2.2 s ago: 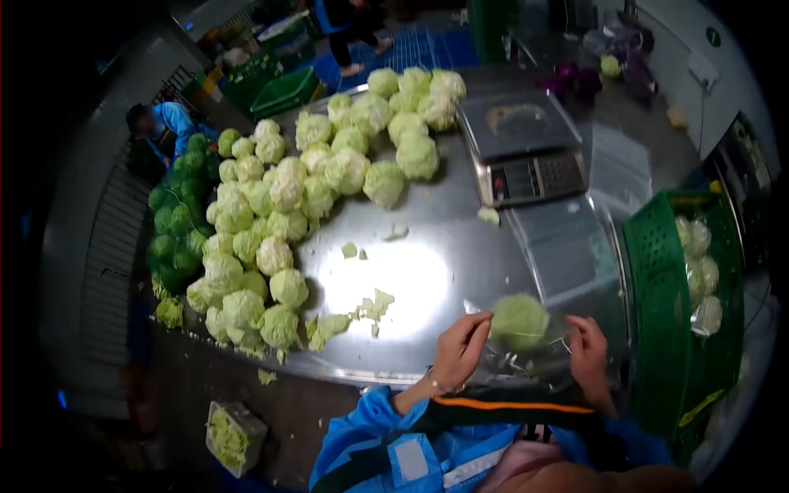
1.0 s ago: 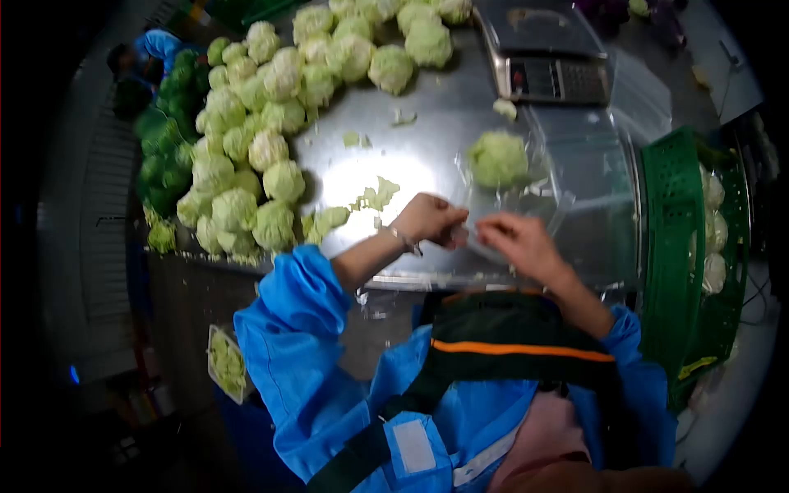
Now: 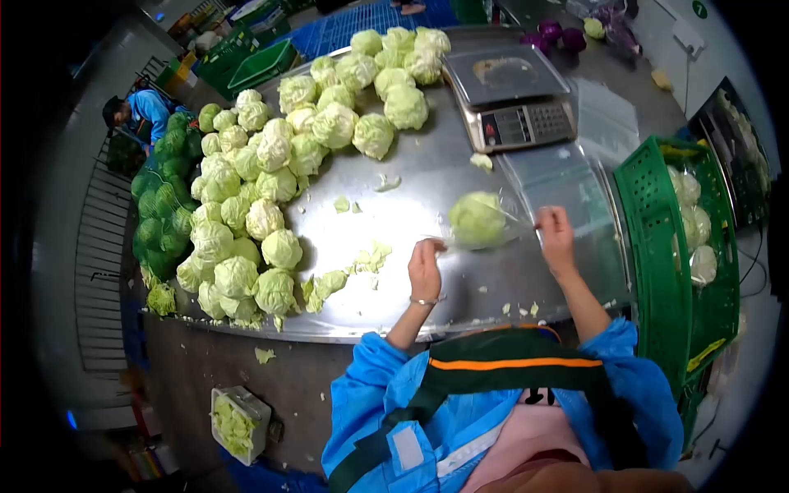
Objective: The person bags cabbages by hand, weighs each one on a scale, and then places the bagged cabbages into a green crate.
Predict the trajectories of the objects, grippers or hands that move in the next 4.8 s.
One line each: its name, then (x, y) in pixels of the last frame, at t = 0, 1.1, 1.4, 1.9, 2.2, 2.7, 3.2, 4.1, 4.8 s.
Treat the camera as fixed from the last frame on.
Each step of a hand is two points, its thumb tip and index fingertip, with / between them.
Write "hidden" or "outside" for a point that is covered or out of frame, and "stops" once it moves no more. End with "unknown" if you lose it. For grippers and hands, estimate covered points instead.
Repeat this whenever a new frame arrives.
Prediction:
green cabbage: (478, 219) (606, 273) (724, 273) (696, 264) (691, 271) stops
large green cabbage: (406, 107) (406, 107) (406, 107) (406, 107) (406, 107) (406, 107) (413, 107) (473, 189) (570, 225)
clear plastic bag: (485, 223) (609, 272) (725, 274) (695, 265) (691, 272) stops
clear plastic bag: hidden hidden (588, 196) (578, 195) (558, 222) (512, 285) stops
left hand: (431, 242)/(440, 242) (600, 255)/(603, 249) (575, 230)/(577, 217) (564, 213)/(562, 210) (529, 270)/(533, 268) (450, 210)/(437, 184) (428, 112)/(401, 86) (450, 192)/(439, 163) (542, 176)/(529, 139)
right hand: (533, 217)/(534, 213) (640, 272)/(623, 258) (737, 290)/(726, 270) (693, 256)/(679, 272) (690, 234)/(692, 223) (709, 212)/(712, 202) (535, 263)/(534, 256) (530, 177)/(512, 182) (616, 255)/(615, 197)

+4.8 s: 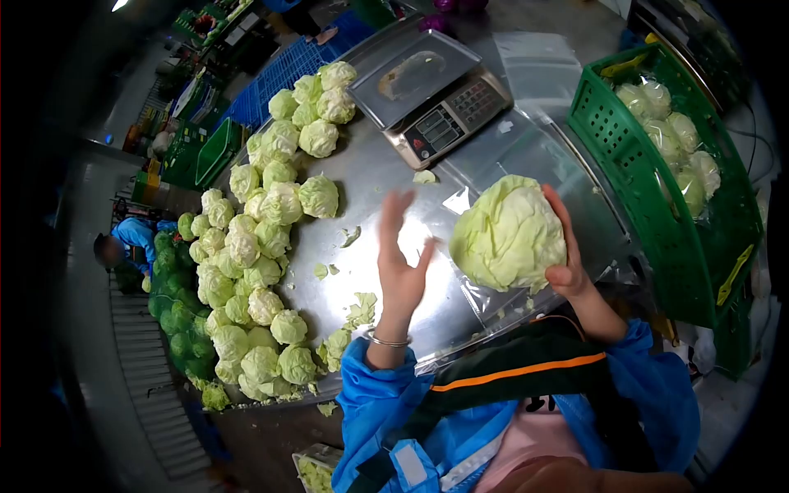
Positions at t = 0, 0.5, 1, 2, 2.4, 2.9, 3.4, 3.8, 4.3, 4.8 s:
large green cabbage: (508, 234) (473, 259) (460, 270) hidden hidden (517, 288) (490, 280) (486, 276) (487, 300) (485, 305)
clear plastic bag: (493, 293) (493, 293) (483, 282) (464, 261) (458, 245) (463, 253) (465, 266) (462, 260) (467, 283) (466, 284)
left hand: (426, 226)/(397, 191) (331, 239)/(317, 236) (425, 278)/(416, 242) (456, 284)/(452, 266) (452, 286)/(453, 269) (466, 287)/(468, 281) (485, 305)/(478, 276) (484, 312)/(483, 280) (479, 322)/(473, 302) (482, 333)/(471, 316)
right hand: (551, 272)/(543, 188) (505, 307)/(509, 215) (486, 259)/(460, 229) unknown

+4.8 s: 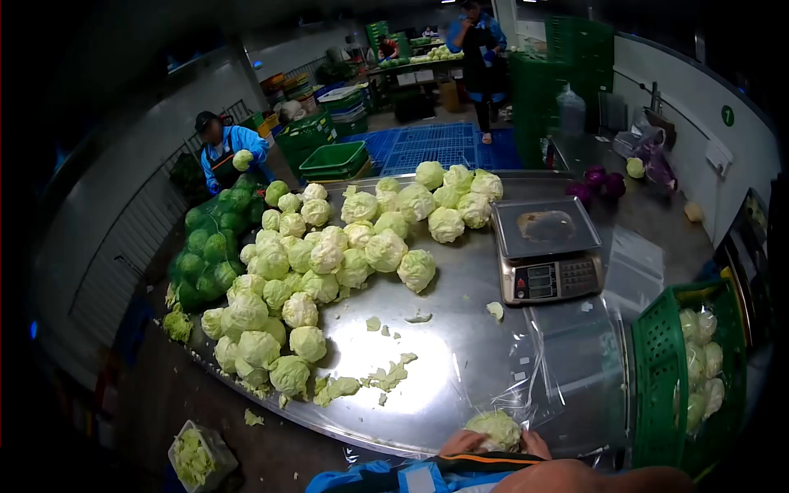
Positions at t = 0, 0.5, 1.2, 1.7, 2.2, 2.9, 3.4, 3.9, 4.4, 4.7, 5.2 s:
large green cabbage: (493, 433) (493, 430) (500, 432) (493, 437) (494, 435) (504, 429) (507, 422) (507, 419) (511, 414) (510, 418) (511, 400)
clear plastic bag: (496, 408) (495, 409) (488, 405) (501, 407) (499, 412) (497, 404) (501, 395) (509, 397) (502, 390) (500, 400) (488, 407)
left hand: (486, 450)/(486, 432) (478, 436)/(472, 421) (474, 449)/(476, 442) (469, 451)/(477, 441) (476, 460)/(485, 452) (486, 455)/(497, 441) (497, 445)/(504, 428) (514, 428)/(522, 411) (512, 429)/(524, 419) (495, 438)/(505, 424) (469, 411)/(475, 397)
right hand: (524, 430)/(523, 432) (517, 416)/(519, 415) (517, 417)/(519, 414) (516, 445)/(520, 440) (519, 457)/(518, 454) (511, 446)/(525, 421) (518, 436)/(530, 424) (527, 434)/(533, 428) (528, 435)/(531, 433) (533, 431)/(527, 432) (538, 406)/(536, 393)

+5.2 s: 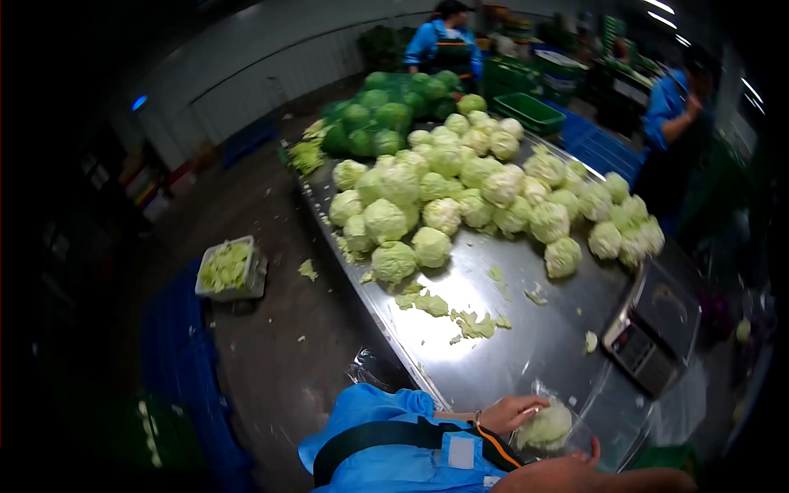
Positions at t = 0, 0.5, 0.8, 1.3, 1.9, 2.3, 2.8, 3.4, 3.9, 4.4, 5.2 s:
large green cabbage: (544, 424) (544, 392) (542, 396) (542, 413) (546, 420) (546, 420) (546, 420) (546, 420) (546, 420) (546, 420) (514, 426)
clear plastic bag: (547, 417) (552, 389) (552, 391) (561, 417) (561, 436) (564, 445) (567, 453) (564, 442) (558, 436) (566, 431) (544, 428)
left hand: (537, 408)/(548, 400) (556, 353)/(566, 355) (556, 352)/(559, 356) (563, 375)/(563, 372) (535, 412)/(529, 403) (526, 421)/(515, 428) (536, 418)/(526, 421) (543, 417)/(533, 425) (538, 414)/(528, 419) (537, 391)/(526, 397) (537, 371)/(538, 378)
right hand: (575, 445)/(581, 434) (591, 419)/(600, 407) (603, 414)/(606, 411) (606, 436)/(609, 434) (530, 428)/(531, 419) (525, 437)/(527, 430) (535, 439)/(538, 436) (525, 433)/(533, 431) (527, 431)/(534, 429) outside (586, 446)/(578, 446)

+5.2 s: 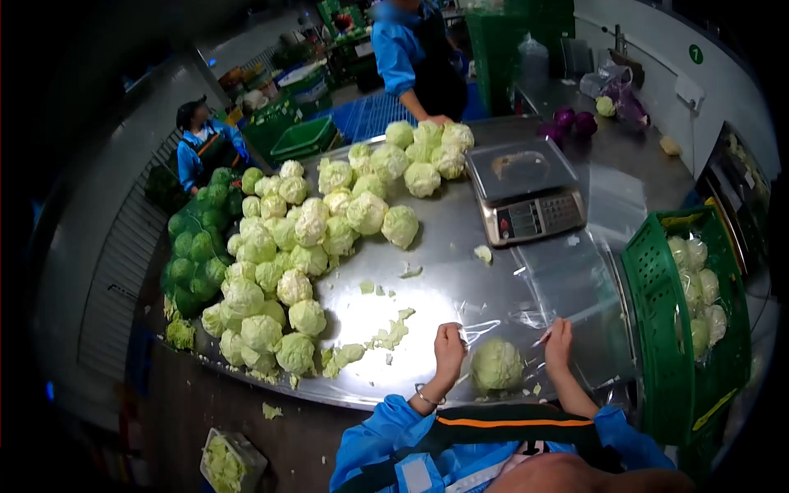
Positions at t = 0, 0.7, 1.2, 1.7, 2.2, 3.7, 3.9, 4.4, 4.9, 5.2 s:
large green cabbage: (497, 364) (493, 381) (620, 332) hidden hidden hidden hidden hidden hidden hidden
small green cabbage: (399, 226) (399, 226) (399, 226) (399, 226) (399, 225) (524, 171) (524, 171) (524, 171) (524, 171) (536, 171)
clear plastic bag: (501, 352) (497, 375) (660, 327) hidden hidden hidden hidden hidden hidden hidden
clear plastic bag: hidden hidden hidden (514, 336) (477, 321) hidden hidden (480, 337) (472, 326) (466, 336)
cabbage leaf scrap: (483, 254) (483, 254) (483, 254) (483, 254) (483, 254) (483, 254) (463, 249) (446, 250) stops
left hand: (451, 324)/(459, 326) (478, 369)/(484, 350) (513, 372)/(517, 354) (486, 357)/(491, 342) (412, 218)/(381, 234) (349, 313)/(353, 313) (343, 299)/(341, 295) (471, 332)/(465, 319) (491, 336)/(496, 323) (483, 355)/(493, 348)
right hand: (560, 319)/(554, 326) (510, 391)/(514, 356) (666, 322)/(655, 311) (689, 360)/(690, 359) (670, 319)/(669, 313) (487, 238)/(485, 219) (443, 287)/(450, 276) (577, 119)/(564, 122) (513, 164)/(534, 147) (535, 159)/(549, 156)

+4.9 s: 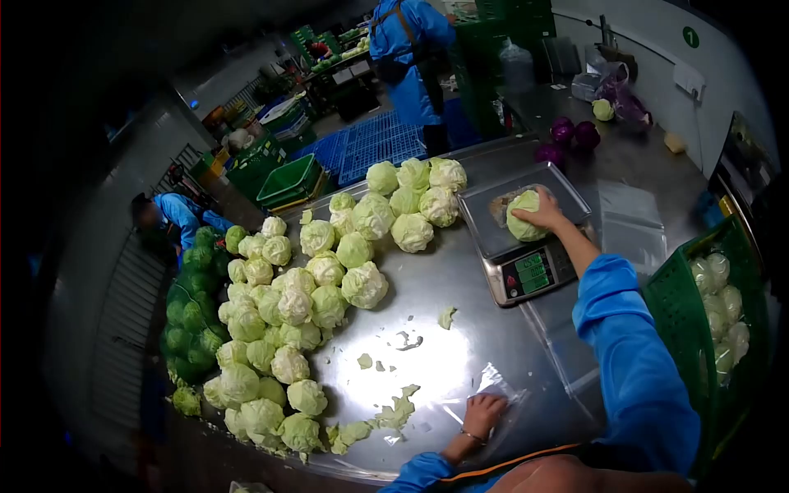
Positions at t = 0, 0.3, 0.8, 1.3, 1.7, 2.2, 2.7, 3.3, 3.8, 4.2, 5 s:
small green cabbage: (529, 216) (543, 214) (641, 133) (566, 442) (523, 455) (497, 438) (497, 428) (513, 423) (518, 423) (520, 424) (524, 411)
clear plastic bag: (483, 397) (478, 406) (477, 411) (488, 424) (479, 434) (494, 425) (498, 419) (511, 411) (512, 407) (508, 408) (505, 399)
left hand: (504, 412)/(509, 399) (497, 431)/(507, 422) (499, 430)/(494, 429) (506, 454)/(510, 444) (491, 462)/(492, 445) (502, 465)/(507, 439) (472, 443)/(464, 416) (493, 444)/(502, 418) (500, 448)/(509, 422) (502, 450)/(512, 425) (519, 432)/(533, 405)
right hand: (517, 214)/(539, 185) (543, 205)/(558, 195) (679, 95)/(637, 81) (602, 443)/(569, 431) (550, 449)/(528, 444) (520, 444)/(537, 413) (539, 422)/(540, 426) (538, 420)/(546, 406) (545, 419)/(546, 413) (541, 424)/(541, 418) (553, 406)/(553, 399)

